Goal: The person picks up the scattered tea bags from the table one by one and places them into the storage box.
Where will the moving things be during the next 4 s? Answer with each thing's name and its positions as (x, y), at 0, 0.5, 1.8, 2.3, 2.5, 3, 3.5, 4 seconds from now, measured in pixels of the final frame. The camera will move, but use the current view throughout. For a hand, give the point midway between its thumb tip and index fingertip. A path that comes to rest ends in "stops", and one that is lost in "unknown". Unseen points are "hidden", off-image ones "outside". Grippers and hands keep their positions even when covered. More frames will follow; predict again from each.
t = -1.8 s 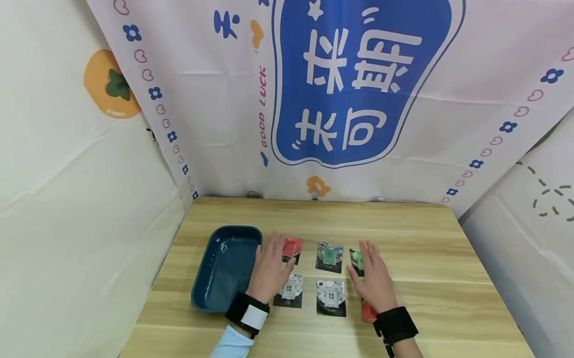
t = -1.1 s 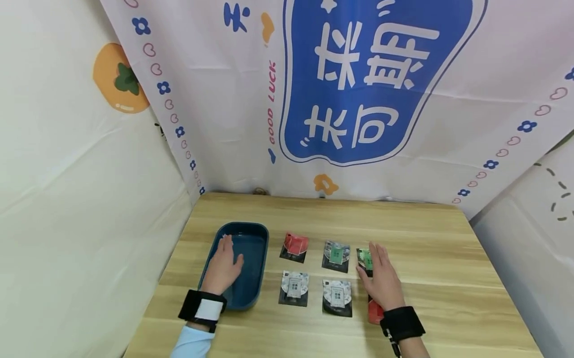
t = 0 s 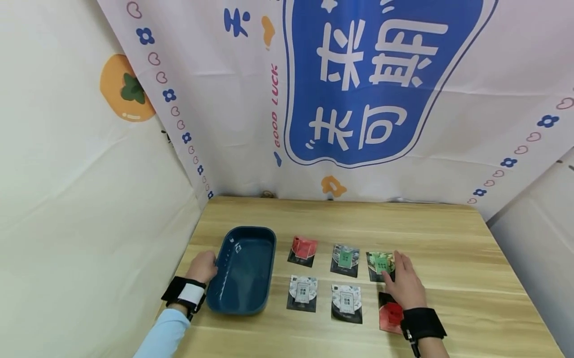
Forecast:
yellow-green tea bag: (380, 266) (380, 266) (376, 253) (369, 252) (366, 251) (362, 249) (359, 249) (354, 249)
right hand: (382, 261) (380, 264) (373, 250) (367, 247) (363, 248) (359, 251) (355, 249) (351, 249)

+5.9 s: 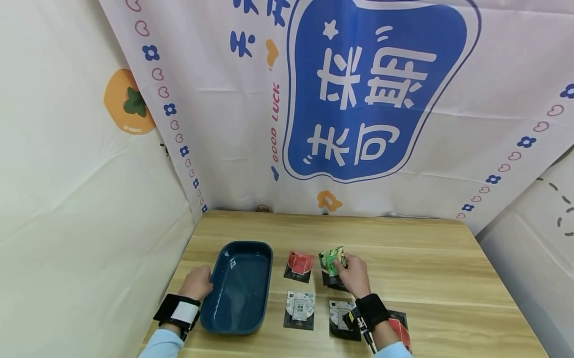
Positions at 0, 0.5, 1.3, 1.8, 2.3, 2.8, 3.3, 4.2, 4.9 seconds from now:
yellow-green tea bag: (333, 264) (329, 263) (322, 266) (315, 265) (311, 266) (304, 266) (298, 265) (291, 266) (287, 265)
right hand: (328, 263) (324, 264) (317, 266) (312, 266) (306, 266) (297, 264) (292, 263) (288, 265) (284, 265)

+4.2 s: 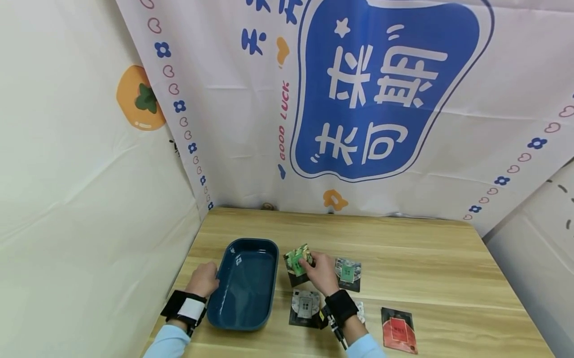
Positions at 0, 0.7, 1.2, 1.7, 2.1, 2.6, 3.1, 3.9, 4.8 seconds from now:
yellow-green tea bag: (298, 264) (294, 263) (291, 263) (285, 266) (283, 266) (281, 267) (277, 268) (271, 273) (266, 277)
right hand: (294, 263) (290, 263) (288, 264) (282, 267) (279, 265) (279, 266) (274, 267) (267, 269) (266, 270)

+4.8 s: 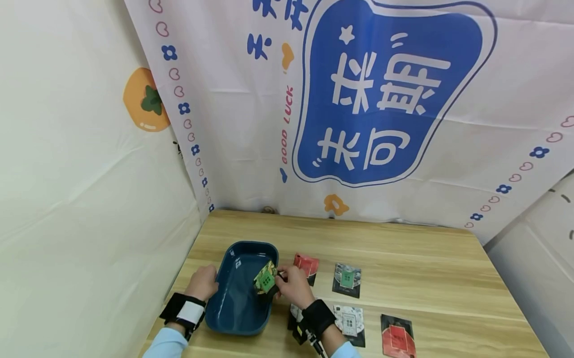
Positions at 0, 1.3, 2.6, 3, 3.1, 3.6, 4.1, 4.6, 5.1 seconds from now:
yellow-green tea bag: (266, 280) (246, 288) stops
grey tea bag with green label: (347, 279) (347, 279) (347, 279) (345, 277) (346, 276) (345, 276) (347, 277) (359, 270) (355, 268)
right hand: (267, 274) (303, 268) (335, 269) (338, 271) (340, 271) (340, 270) (341, 272) (358, 261) (348, 267)

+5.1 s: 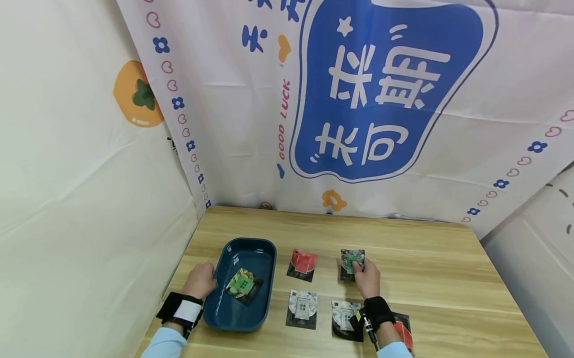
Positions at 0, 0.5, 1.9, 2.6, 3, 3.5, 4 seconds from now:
grey tea bag with green label: (352, 265) (348, 263) (340, 263) (336, 264) (332, 263) (330, 262) (327, 263)
right hand: (346, 263) (341, 260) (333, 261) (330, 264) (327, 264) (323, 262) (320, 261)

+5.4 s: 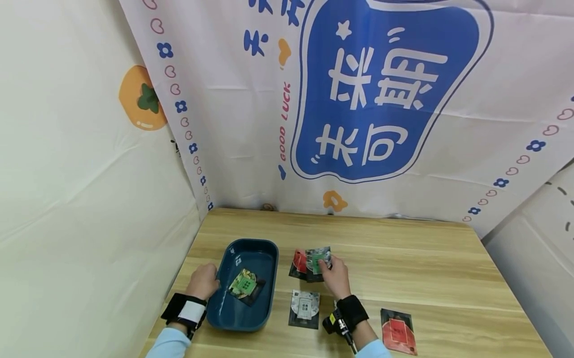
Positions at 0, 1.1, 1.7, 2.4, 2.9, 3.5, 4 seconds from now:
grey tea bag with green label: (318, 264) (311, 264) (306, 265) (299, 267) (297, 267) (294, 266) (289, 267)
right hand: (311, 263) (304, 260) (298, 260) (292, 261) (291, 260) (286, 260) (283, 258)

